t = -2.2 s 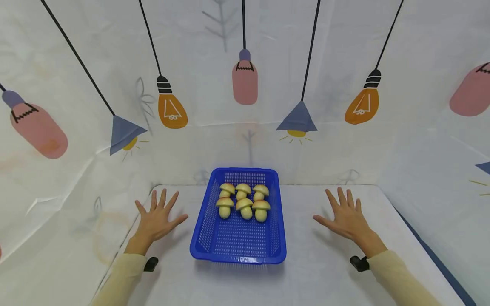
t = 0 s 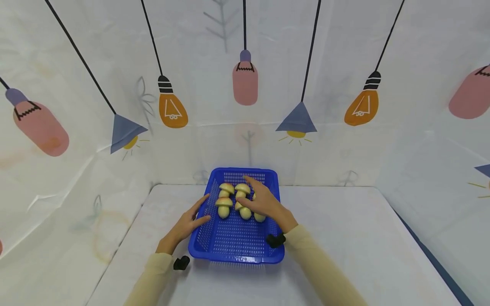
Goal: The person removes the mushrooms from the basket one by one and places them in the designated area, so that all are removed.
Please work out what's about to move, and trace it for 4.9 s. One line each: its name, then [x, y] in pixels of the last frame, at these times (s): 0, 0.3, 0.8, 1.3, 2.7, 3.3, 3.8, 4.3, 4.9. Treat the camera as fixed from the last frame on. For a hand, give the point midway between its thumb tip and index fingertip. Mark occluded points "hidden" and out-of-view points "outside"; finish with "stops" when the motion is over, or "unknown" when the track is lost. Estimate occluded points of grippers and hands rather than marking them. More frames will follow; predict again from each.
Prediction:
toy mushroom: [224, 207] [224, 207] [224, 207] [224, 207] [223, 207] [225, 200] [236, 196] [254, 196] [274, 199]
right hand: [240, 189] [234, 190] [224, 195] [221, 196] [222, 204] [226, 197] [237, 193] [256, 193] [278, 196]

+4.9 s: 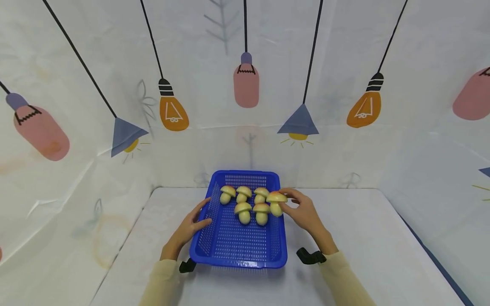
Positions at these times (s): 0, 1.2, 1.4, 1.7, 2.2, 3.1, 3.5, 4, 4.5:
toy mushroom: [276, 202] [291, 207] [293, 208] [295, 211] [296, 215] [298, 222] stops
right hand: [280, 199] [298, 204] [299, 207] [300, 208] [302, 212] [304, 218] stops

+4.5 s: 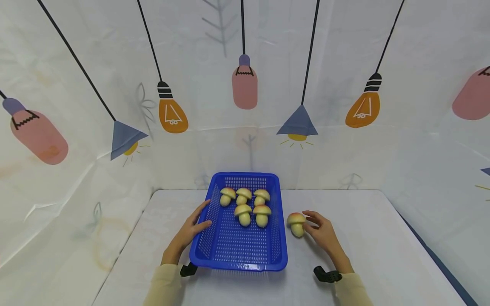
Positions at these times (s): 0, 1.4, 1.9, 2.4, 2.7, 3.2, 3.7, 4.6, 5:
right hand: [305, 221] [308, 221] [309, 221] [310, 219] [309, 212] [295, 196] [269, 186] [239, 197] [238, 203]

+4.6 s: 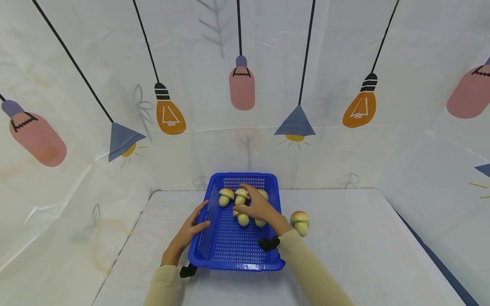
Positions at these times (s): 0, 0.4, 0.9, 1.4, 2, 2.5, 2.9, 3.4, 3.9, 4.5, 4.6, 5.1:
toy mushroom: [242, 216] [242, 216] [239, 216] [238, 216] [237, 217] [238, 214] [243, 211] [256, 206] [272, 205] [291, 209] [294, 209] [307, 214]
right hand: [238, 197] [237, 203] [234, 213] [234, 217] [233, 216] [235, 213] [242, 208] [257, 203] [275, 202] [296, 206] [300, 207] [313, 212]

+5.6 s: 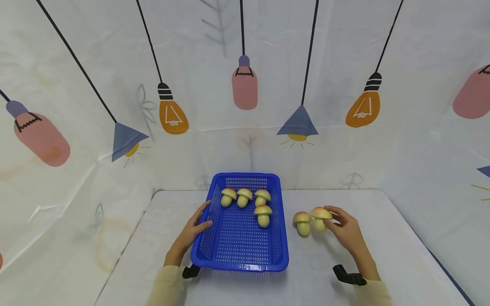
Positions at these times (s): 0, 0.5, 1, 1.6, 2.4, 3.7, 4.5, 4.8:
right hand: [327, 216] [331, 220] [332, 221] [330, 220] [330, 221] [331, 223] [327, 213] [319, 207]

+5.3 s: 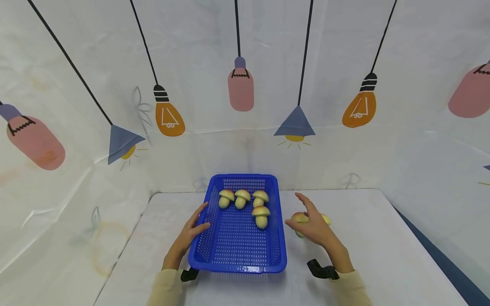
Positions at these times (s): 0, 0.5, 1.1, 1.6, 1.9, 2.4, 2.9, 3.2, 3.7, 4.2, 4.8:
toy mushroom: [261, 217] [261, 217] [261, 217] [261, 217] [253, 217] [248, 221] [247, 223] [248, 223] [247, 225] [245, 224] [248, 219]
right hand: [293, 209] [270, 205] [252, 204] [247, 206] [246, 209] [245, 218] [244, 224] [245, 226] [245, 226] [243, 224] [247, 216]

